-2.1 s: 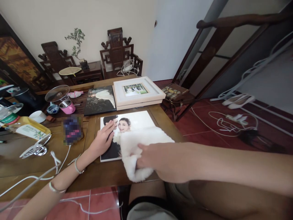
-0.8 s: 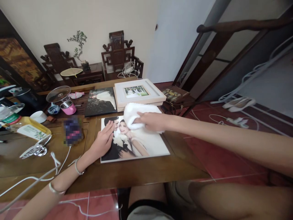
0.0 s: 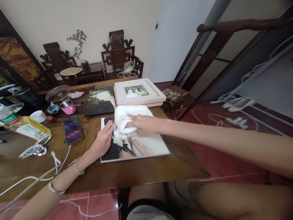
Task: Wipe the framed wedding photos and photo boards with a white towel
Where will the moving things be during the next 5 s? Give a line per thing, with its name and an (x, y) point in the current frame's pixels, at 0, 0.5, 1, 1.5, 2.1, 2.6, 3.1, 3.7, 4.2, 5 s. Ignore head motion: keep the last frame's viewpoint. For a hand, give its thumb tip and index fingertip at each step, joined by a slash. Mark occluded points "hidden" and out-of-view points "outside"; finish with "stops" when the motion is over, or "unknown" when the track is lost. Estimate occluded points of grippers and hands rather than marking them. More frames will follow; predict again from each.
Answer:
white fluffy towel: (132, 119) (132, 118) (132, 117) (139, 157) (133, 123) (131, 147) (117, 121) (154, 118) (170, 142) (162, 136)
left hand: (112, 133)/(117, 124) (111, 134)/(116, 124) (113, 133)/(118, 124) (112, 133)/(117, 124) (111, 131)/(113, 121) (110, 129)/(114, 124) (120, 136)/(122, 131) (116, 135)/(118, 127) (121, 134)/(121, 124) (119, 134)/(121, 124)

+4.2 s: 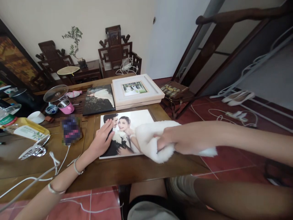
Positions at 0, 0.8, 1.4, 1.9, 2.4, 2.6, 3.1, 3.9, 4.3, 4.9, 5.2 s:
white fluffy towel: (164, 140) (156, 133) (148, 115) (158, 147) (146, 117) (153, 115) (155, 133) (149, 151) (146, 113) (140, 149) (137, 117)
right hand: (183, 149)/(165, 160) (176, 143)/(156, 152) (161, 120)/(145, 125) (179, 152)/(155, 165) (157, 122)/(139, 123) (164, 121)/(148, 125) (173, 142)/(156, 152) (168, 162)/(152, 174) (153, 119)/(138, 121) (152, 164)/(136, 169) (140, 124)/(129, 127)

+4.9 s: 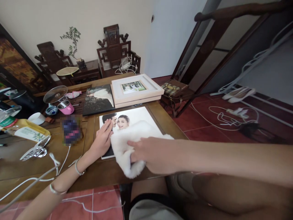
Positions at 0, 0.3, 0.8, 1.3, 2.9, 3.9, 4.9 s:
white fluffy towel: (136, 147) (133, 116) (131, 138) (128, 116) (147, 146) (106, 118) (170, 146)
left hand: (112, 132)/(115, 121) (113, 132)/(115, 122) (109, 132)/(113, 122) (109, 132)/(112, 122) (108, 136)/(110, 125) (110, 135)/(114, 127) (112, 134)/(117, 125)
right hand: (147, 161)/(132, 166) (137, 123)/(126, 126) (140, 151)/(129, 157) (136, 122)/(124, 127) (156, 159)/(151, 169) (104, 125)/(104, 129) (194, 157)/(176, 167)

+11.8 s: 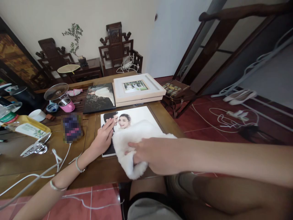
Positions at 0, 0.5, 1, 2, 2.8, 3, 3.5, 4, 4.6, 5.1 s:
white fluffy towel: (137, 147) (134, 116) (129, 116) (121, 115) (151, 114) (159, 113) (169, 144) (156, 109) (167, 141) (154, 109)
left hand: (112, 131)/(117, 121) (111, 127)/(114, 118) (112, 128)/(115, 119) (110, 132)/(115, 127) (116, 130)/(120, 121) (116, 130)/(120, 121) (115, 130)/(118, 122) (116, 130)/(120, 121) (119, 131)/(122, 120) (120, 130)/(122, 120)
right hand: (151, 161)/(139, 169) (133, 130)/(123, 127) unknown

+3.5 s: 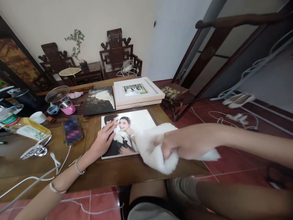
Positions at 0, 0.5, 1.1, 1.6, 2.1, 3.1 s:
white fluffy towel: (165, 146) (153, 114) (163, 144) (151, 114) (152, 148) (168, 140)
right hand: (183, 152)/(165, 164) (162, 120)/(149, 124) (179, 151)/(158, 161) (160, 118)/(145, 121) (172, 159)/(158, 172) (180, 146)/(164, 154)

